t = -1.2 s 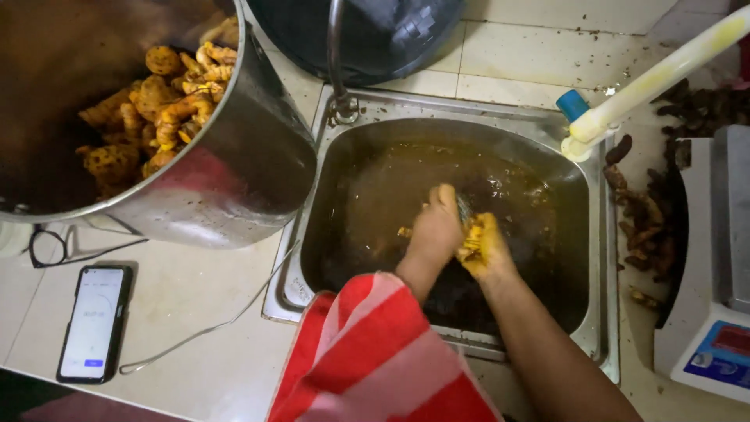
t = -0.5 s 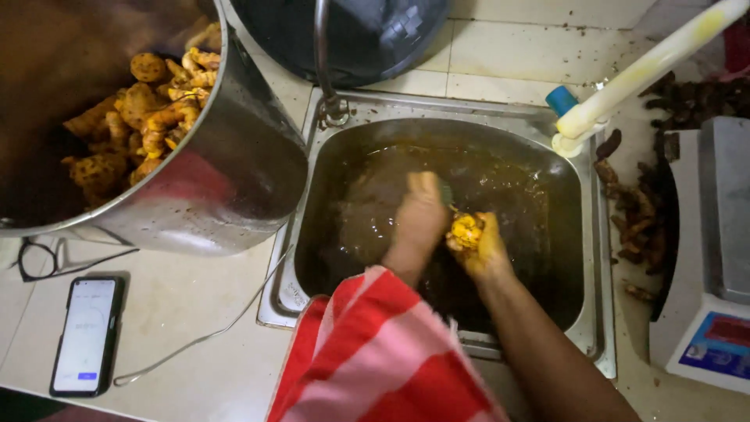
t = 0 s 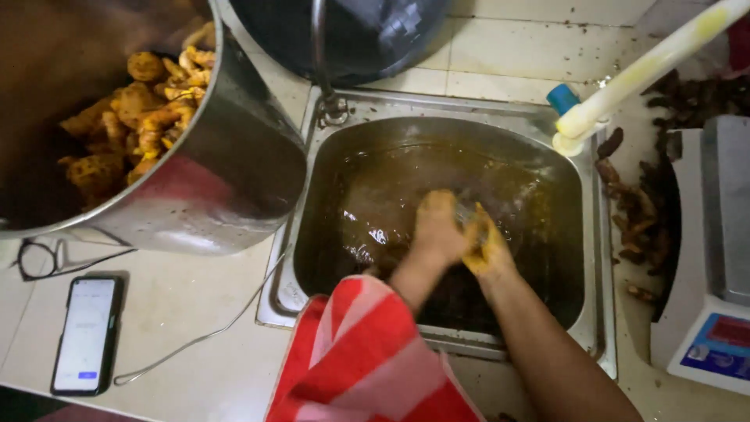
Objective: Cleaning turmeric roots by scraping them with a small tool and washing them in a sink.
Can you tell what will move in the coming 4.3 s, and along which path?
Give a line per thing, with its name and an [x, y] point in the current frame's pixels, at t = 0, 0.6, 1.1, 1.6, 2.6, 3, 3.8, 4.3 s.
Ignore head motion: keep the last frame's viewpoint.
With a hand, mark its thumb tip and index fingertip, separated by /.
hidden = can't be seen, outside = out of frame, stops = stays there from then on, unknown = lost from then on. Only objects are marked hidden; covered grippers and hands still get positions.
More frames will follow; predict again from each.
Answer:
knobbly yellow turmeric root: [475, 236] [461, 228] [456, 221] [444, 227] [478, 237] [490, 238] [516, 247] [489, 211]
steel wool scrubber: [462, 215] [398, 210] hidden hidden hidden hidden hidden hidden
long metal wire tool with looped end: [219, 329] [219, 329] [229, 325] [289, 310] [451, 244] [463, 254] [483, 255] [354, 248]
left hand: [472, 223]/[455, 205] [412, 215]/[390, 199] [296, 260]/[278, 237] [362, 267]/[366, 264] [431, 272]/[443, 238] [436, 283]/[459, 242] [452, 286]/[483, 246] [395, 233]/[393, 237]
right hand: [475, 204]/[468, 211] [483, 203]/[466, 208] [472, 208]/[460, 202] [444, 240]/[441, 210] [450, 247]/[478, 233] [462, 260]/[499, 235] [482, 261]/[527, 247] [462, 215]/[484, 198]

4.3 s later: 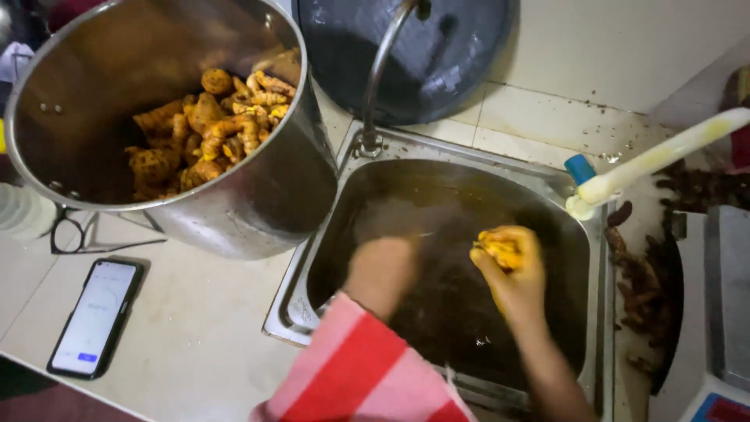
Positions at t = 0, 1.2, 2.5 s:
knobbly yellow turmeric root: [499, 251] [472, 294] [473, 287]
long metal wire tool with looped end: [366, 267] [347, 317] [233, 331]
left hand: [407, 259]/[404, 263] [448, 304]/[458, 283] [298, 292]/[306, 266]
right hand: [474, 251]/[496, 238] [465, 312]/[460, 262] [466, 304]/[469, 268]

